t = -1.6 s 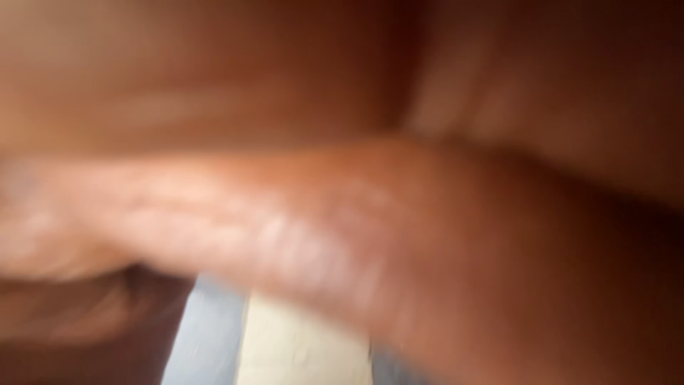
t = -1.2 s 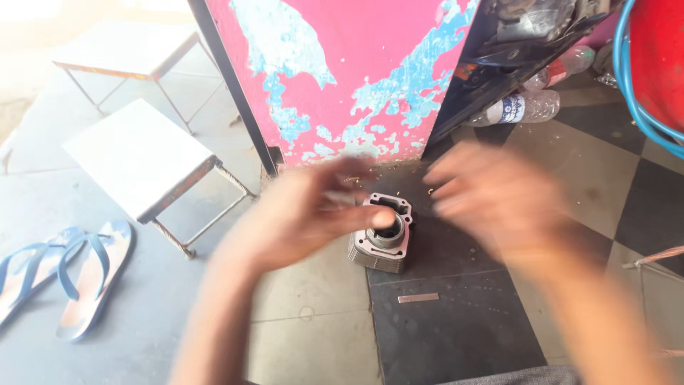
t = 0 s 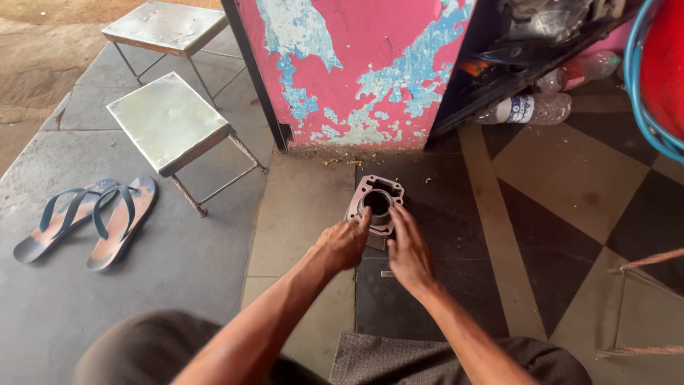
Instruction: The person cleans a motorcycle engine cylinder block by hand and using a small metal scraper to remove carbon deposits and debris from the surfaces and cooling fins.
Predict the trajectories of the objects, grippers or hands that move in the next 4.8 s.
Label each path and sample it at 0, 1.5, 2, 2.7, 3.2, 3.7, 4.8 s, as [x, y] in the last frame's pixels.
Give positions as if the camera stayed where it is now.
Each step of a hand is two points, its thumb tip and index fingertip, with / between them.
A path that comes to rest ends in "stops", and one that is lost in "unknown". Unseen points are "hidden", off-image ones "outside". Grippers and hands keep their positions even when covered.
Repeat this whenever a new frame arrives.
small flat metal scraper: [389, 274] [400, 212] [406, 215] [409, 210] [401, 202] [413, 207] [417, 212]
left hand: [355, 245]/[363, 212] [395, 229]/[363, 179] [393, 236]/[364, 176] [394, 221]/[384, 179] [390, 234]/[383, 185] [392, 224]/[377, 175] [357, 235]/[354, 206]
right hand: [391, 241]/[392, 211] [397, 216]/[397, 207] [406, 219]/[404, 210] [409, 218]/[407, 209] [400, 210]/[396, 194] [411, 213]/[411, 197] [419, 218]/[417, 210]

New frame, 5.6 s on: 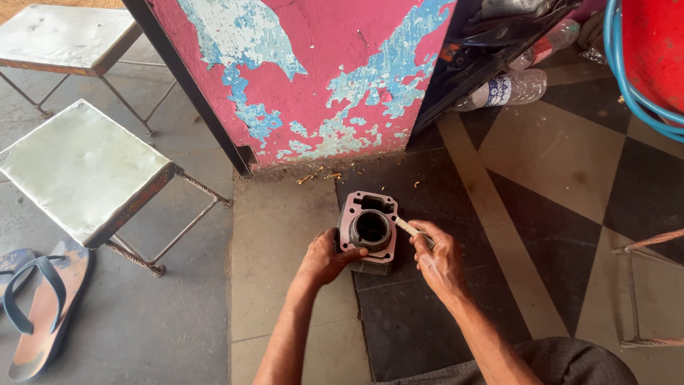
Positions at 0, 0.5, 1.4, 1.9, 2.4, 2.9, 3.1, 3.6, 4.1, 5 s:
small flat metal scraper: [409, 229] [401, 245] [397, 243] [399, 251] [401, 225] [397, 230] [398, 230] [396, 228] [396, 228] [392, 223]
left hand: [367, 252]/[344, 237] [367, 251]/[344, 240] [364, 256]/[349, 232] [365, 256]/[349, 233] [389, 261]/[369, 209] [385, 253]/[357, 208] stops
right hand: [416, 238]/[409, 225] [418, 251]/[403, 237] [412, 248]/[402, 238] [406, 259]/[397, 244] [409, 237]/[403, 220] [397, 236]/[395, 221] [396, 236]/[395, 223] [396, 237]/[394, 225] [394, 234]/[391, 224] [400, 235]/[399, 219]

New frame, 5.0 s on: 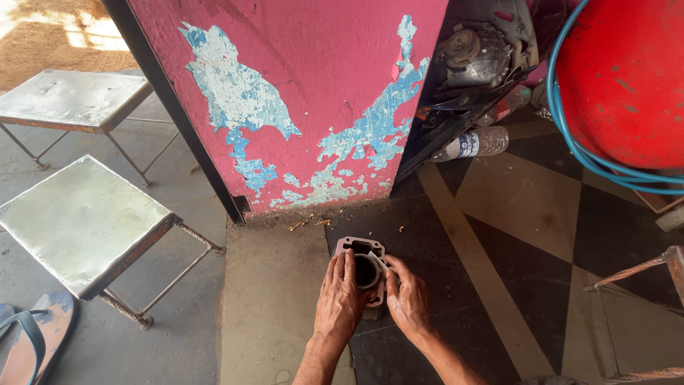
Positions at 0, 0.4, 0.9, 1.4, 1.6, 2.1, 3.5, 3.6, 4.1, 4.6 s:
metal engine cylinder block: [362, 274] [362, 275] [361, 274] [362, 276] [359, 276] [361, 276] [356, 257] stops
small flat metal scraper: [379, 262] [381, 261] [394, 231] [387, 249] [376, 270] [380, 268] [373, 246] stops
left hand: [372, 293]/[346, 250] [374, 292]/[347, 249] [377, 288]/[348, 246] [363, 267]/[338, 233] [371, 279]/[345, 246] [371, 293]/[347, 248] [361, 277]/[331, 249] [360, 279]/[334, 250] [364, 275]/[337, 243] [415, 264]/[413, 239]
right hand: [388, 273]/[386, 258] [389, 273]/[388, 259] [380, 255]/[388, 235] [377, 267]/[383, 249] [372, 274]/[376, 257] [374, 274]/[378, 259] [369, 254]/[372, 237] [370, 253]/[373, 238] [372, 249]/[374, 234] [374, 247]/[377, 236]

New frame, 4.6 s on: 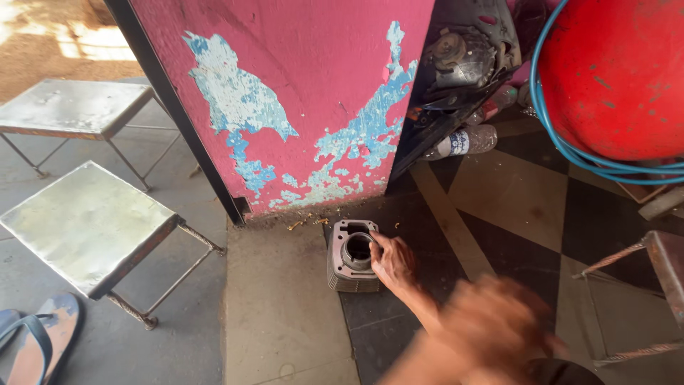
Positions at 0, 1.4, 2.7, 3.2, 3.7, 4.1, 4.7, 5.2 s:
metal engine cylinder block: [355, 255] [359, 247] [360, 244] stops
small flat metal scraper: [373, 240] [376, 233] [391, 254] [385, 264] [374, 268] [369, 264] [366, 263] [355, 257]
left hand: [411, 256]/[409, 232] [367, 283]/[342, 238] [371, 277]/[331, 239] [370, 276]/[329, 239] [370, 276]/[329, 238] [371, 276]/[333, 242] [362, 272]/[331, 242] [362, 272]/[332, 242]
right hand: [372, 243]/[374, 233] [374, 234]/[376, 223] [400, 260]/[392, 251] [392, 266]/[386, 257] [379, 269]/[375, 260] [387, 273]/[376, 261] [372, 273]/[359, 256] [376, 272]/[360, 254]

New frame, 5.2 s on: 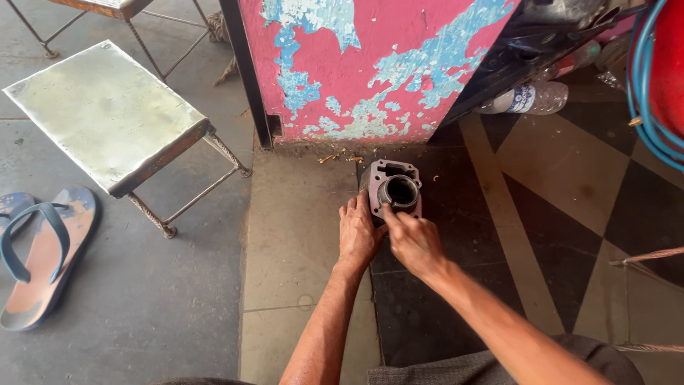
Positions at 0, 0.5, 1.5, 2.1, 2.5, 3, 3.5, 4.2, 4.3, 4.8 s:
right hand: [406, 227]/[393, 207] [399, 226]/[392, 206] [391, 222]/[388, 214] [392, 225]/[389, 215] [392, 226]/[388, 213] [391, 225]/[389, 215] [393, 223]/[388, 212] [392, 224]/[388, 214] [391, 224]/[388, 214] [392, 210]/[388, 201]

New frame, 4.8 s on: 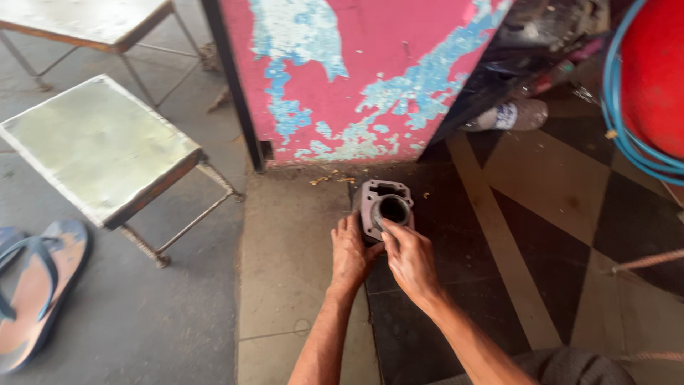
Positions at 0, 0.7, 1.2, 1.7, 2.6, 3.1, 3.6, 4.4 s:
small flat metal scraper: [379, 225] [416, 233] [413, 215] [416, 213] [414, 228] [416, 232] [417, 204] [404, 197]
right hand: [386, 230]/[382, 221] [422, 249]/[418, 234] [420, 228]/[417, 225] [425, 228]/[419, 224] [423, 245]/[417, 232] [425, 245]/[419, 230] [423, 209]/[422, 201] [415, 191]/[414, 193]

